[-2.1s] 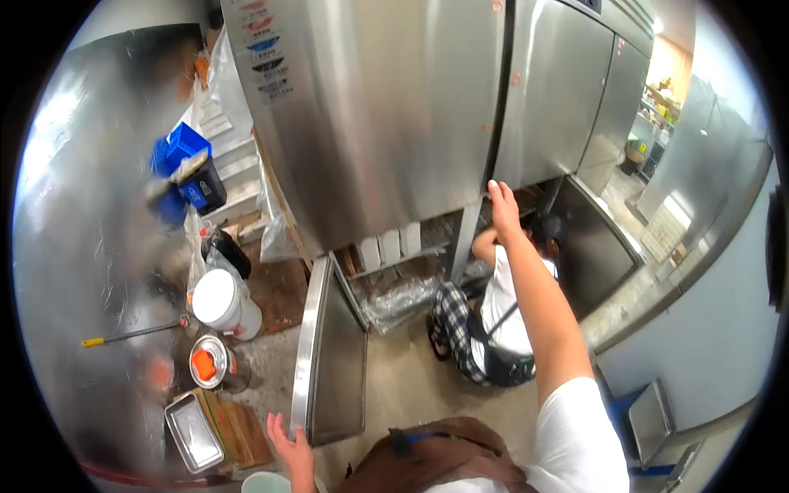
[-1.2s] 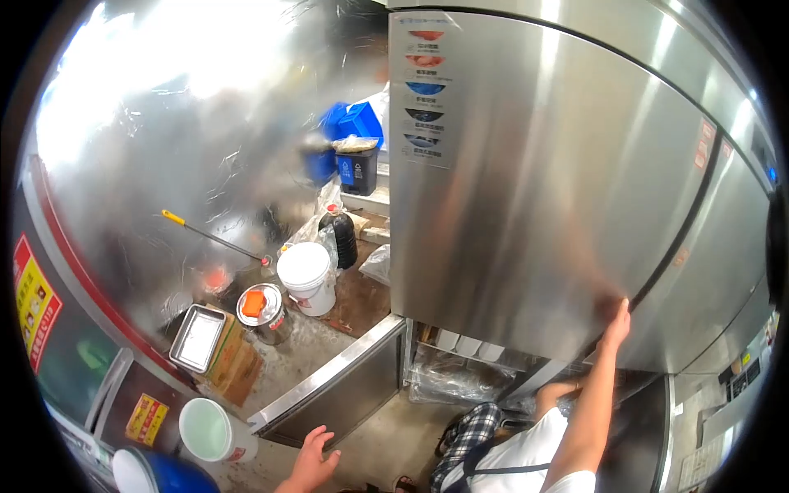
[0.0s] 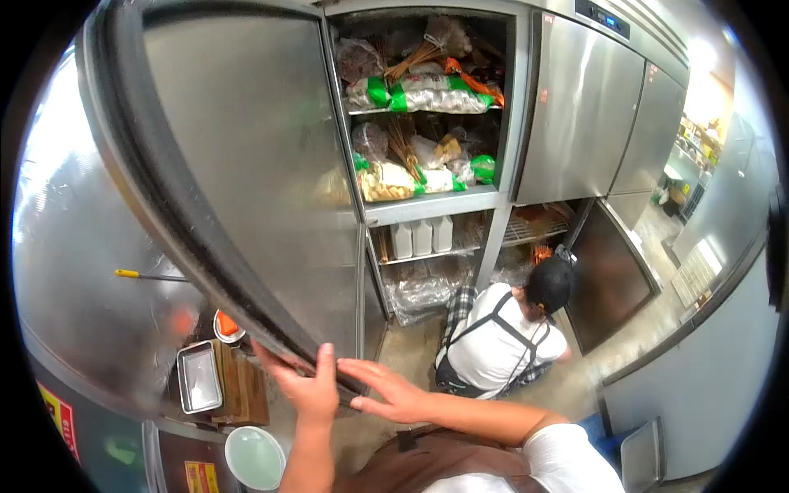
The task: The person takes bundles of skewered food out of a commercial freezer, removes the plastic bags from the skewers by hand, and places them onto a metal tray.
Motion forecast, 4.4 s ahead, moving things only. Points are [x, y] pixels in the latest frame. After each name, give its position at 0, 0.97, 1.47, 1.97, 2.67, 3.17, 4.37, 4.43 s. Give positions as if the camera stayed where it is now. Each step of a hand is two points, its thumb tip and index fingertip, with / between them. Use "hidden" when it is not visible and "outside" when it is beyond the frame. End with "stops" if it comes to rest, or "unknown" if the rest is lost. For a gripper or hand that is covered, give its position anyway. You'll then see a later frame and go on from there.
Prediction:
upper steel freezer door: [240, 185] [206, 202] hidden hidden [280, 191] stops
skewer bundle with plastic bag: [434, 44] [434, 44] hidden hidden [357, 200] [391, 250] [406, 257] [408, 257]
left hand: [324, 352]/[257, 337] [212, 330]/[185, 348] unknown
right hand: [359, 400]/[348, 362] [407, 62]/[416, 62] unknown

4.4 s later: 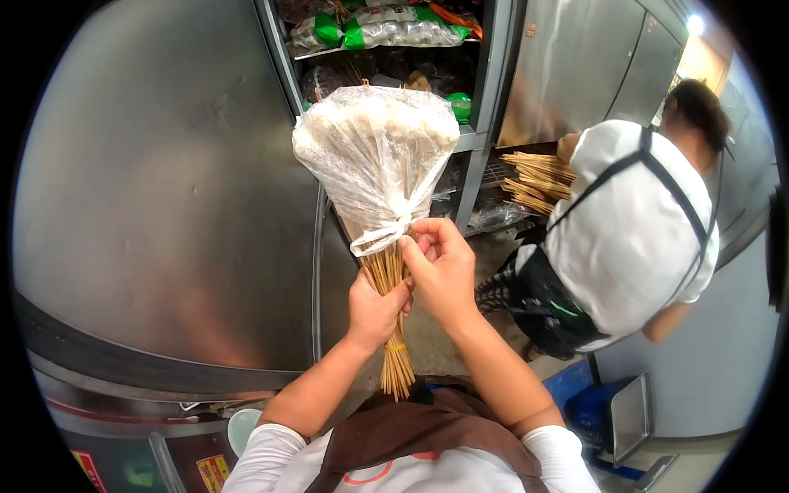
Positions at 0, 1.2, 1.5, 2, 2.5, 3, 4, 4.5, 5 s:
lower steel freezer door: [335, 283] [335, 283] [335, 283] [335, 283] [335, 283] [335, 283] [335, 283] [335, 283] [348, 218]
skewer bundle with plastic bag: [382, 210] [326, 160] [324, 150] [341, 102] [336, 97] [340, 106] [342, 110] [346, 107] [359, 102]
left hand: [413, 278]/[403, 270] [344, 216]/[343, 213] [339, 211]/[335, 208] [341, 145]/[340, 148] [335, 142]/[331, 143] [333, 151]/[329, 151] [329, 153]/[324, 151] [329, 151]/[325, 152] [338, 145]/[336, 148]
right hand: [405, 245]/[415, 236] [370, 197]/[366, 174] [361, 168]/[358, 155] [414, 180]/[408, 184] [294, 282]/[287, 279] [273, 329]/[270, 332] [259, 245]/[251, 243] [279, 231]/[269, 227] [290, 273]/[278, 263]

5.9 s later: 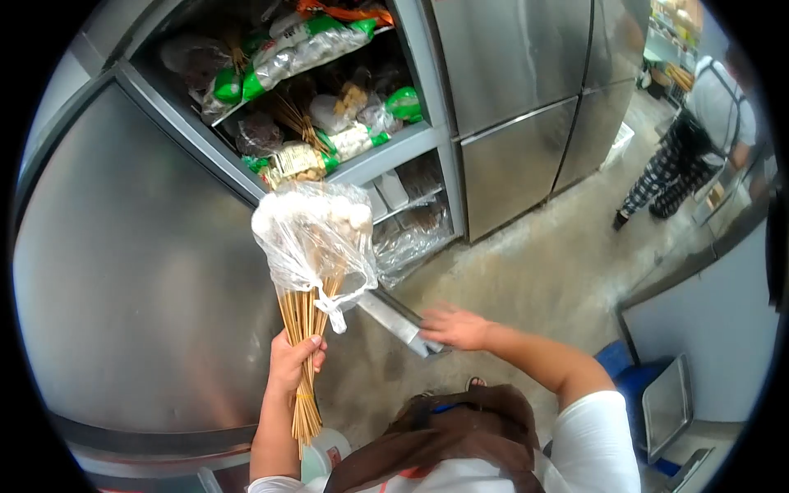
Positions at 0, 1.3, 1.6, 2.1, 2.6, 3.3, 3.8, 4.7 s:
lower steel freezer door: [388, 320] [307, 256] stops
skewer bundle with plastic bag: [308, 277] [347, 213] [348, 229] [349, 227] [348, 203] [350, 202] [350, 208] [370, 210]
bare bunch of white ball skewers: hidden hidden hidden hidden hidden hidden [381, 204] [403, 207]
left hand: [320, 339]/[318, 334] [360, 257]/[371, 260] [365, 254]/[375, 256] [363, 257]/[372, 257] [359, 253]/[363, 248] [366, 259]/[368, 245] [366, 264]/[368, 264] [381, 266]/[382, 260]
right hand: [446, 344]/[426, 338] [408, 165]/[421, 144] [367, 245]/[371, 242] [351, 240]/[358, 244] [359, 234]/[361, 232] [354, 240]/[364, 224] [371, 245]/[374, 241] [383, 245]/[386, 244]

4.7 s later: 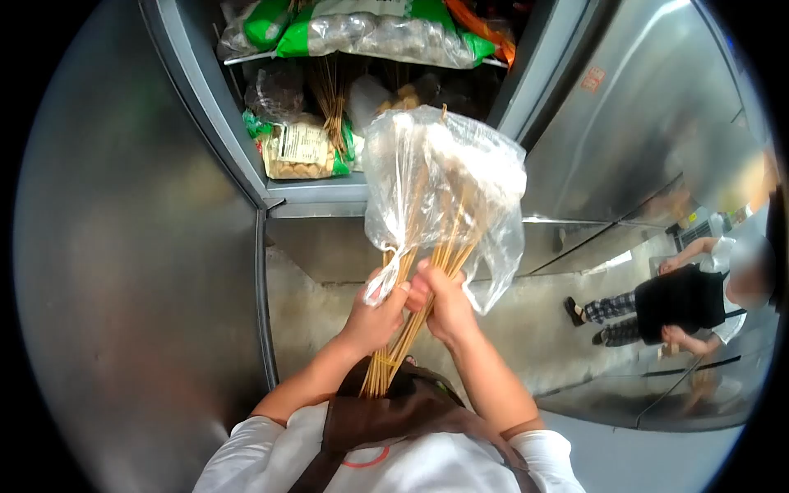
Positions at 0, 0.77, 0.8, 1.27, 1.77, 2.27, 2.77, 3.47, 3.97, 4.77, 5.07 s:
skewer bundle with plastic bag: [419, 222] [387, 205] [380, 202] [340, 188] [318, 193] [346, 225] [517, 241] [514, 260] [493, 217] [592, 335] [598, 357]
bare bunch of white ball skewers: [459, 234] [486, 231] [488, 229] [427, 323] [424, 366] [484, 446] [556, 325] [575, 429] [553, 470] outside [551, 435]
left hand: [404, 287]/[404, 282] [381, 282]/[381, 276] [376, 279]/[375, 273] [335, 263]/[330, 250] [328, 257]/[325, 248] [344, 287]/[347, 282] [511, 286]/[512, 287] [486, 336]/[485, 331] [458, 289]/[449, 279] [554, 381]/[546, 381] [568, 395]/[569, 388]
right hand: [420, 265]/[420, 266] [471, 241]/[484, 249] [469, 249]/[482, 256] [436, 365]/[445, 360] [446, 398]/[444, 385] [465, 465]/[472, 459] [520, 329]/[520, 330] [538, 410]/[536, 414] [543, 464]/[542, 468] [552, 486]/[549, 492] [539, 425]/[543, 419]

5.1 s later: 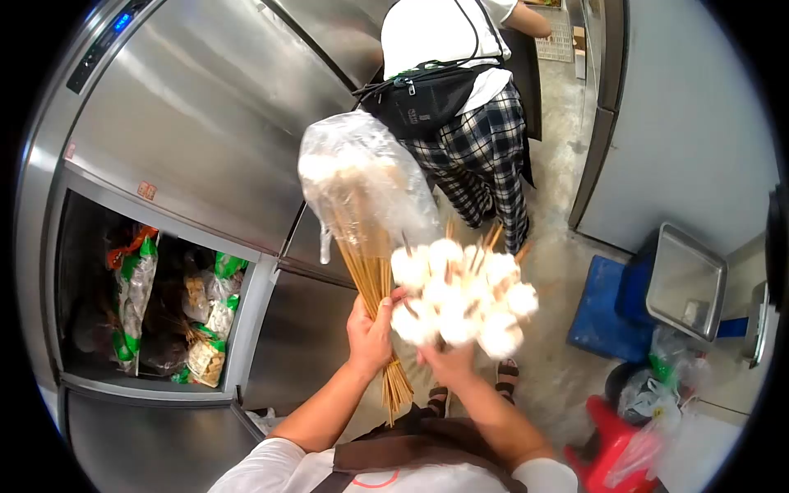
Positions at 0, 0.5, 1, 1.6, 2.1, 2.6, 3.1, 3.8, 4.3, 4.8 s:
skewer bundle with plastic bag: [364, 234] [362, 216] [356, 225] [340, 243] [327, 253] [313, 240] [299, 234] [278, 251] [292, 238] [297, 234]
bare bunch of white ball skewers: [459, 314] [389, 219] [368, 215] [338, 236] [329, 240] [290, 209] [217, 197] [369, 336] [473, 392] [672, 291]
left hand: [386, 292]/[388, 282] [383, 283]/[384, 274] [379, 288]/[378, 277] [360, 303]/[356, 294] [346, 311]/[343, 306] [336, 310]/[333, 305] [321, 315]/[321, 311] [293, 296]/[292, 291] [313, 291]/[312, 284] [315, 292]/[310, 282]
right hand: [418, 332]/[419, 321] [388, 251]/[400, 249] [376, 253]/[391, 248] [365, 263]/[381, 255] [356, 270]/[369, 258] [350, 240]/[360, 221] [316, 215]/[323, 191] [410, 368]/[410, 350] [486, 401]/[474, 383] [665, 310]/[672, 300]

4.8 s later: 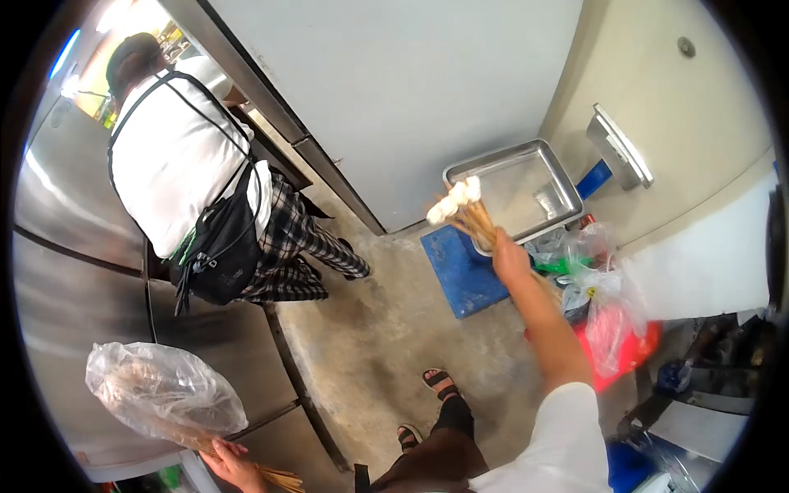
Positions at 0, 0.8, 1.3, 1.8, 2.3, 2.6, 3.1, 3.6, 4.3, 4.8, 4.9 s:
skewer bundle with plastic bag: [173, 407] [191, 388] [176, 397] [172, 444] outside outside outside outside outside outside outside
bare bunch of white ball skewers: [483, 234] [496, 202] [468, 222] [325, 392] stops
left hand: [213, 441]/[207, 435] [233, 429]/[230, 427] [222, 431]/[220, 428] [226, 489]/[218, 486] outside outside outside outside outside outside outside
right hand: [499, 247]/[499, 235] [501, 219]/[511, 197] [447, 247]/[455, 225] [197, 473]/[200, 467] outside outside outside/[211, 492] outside outside outside outside

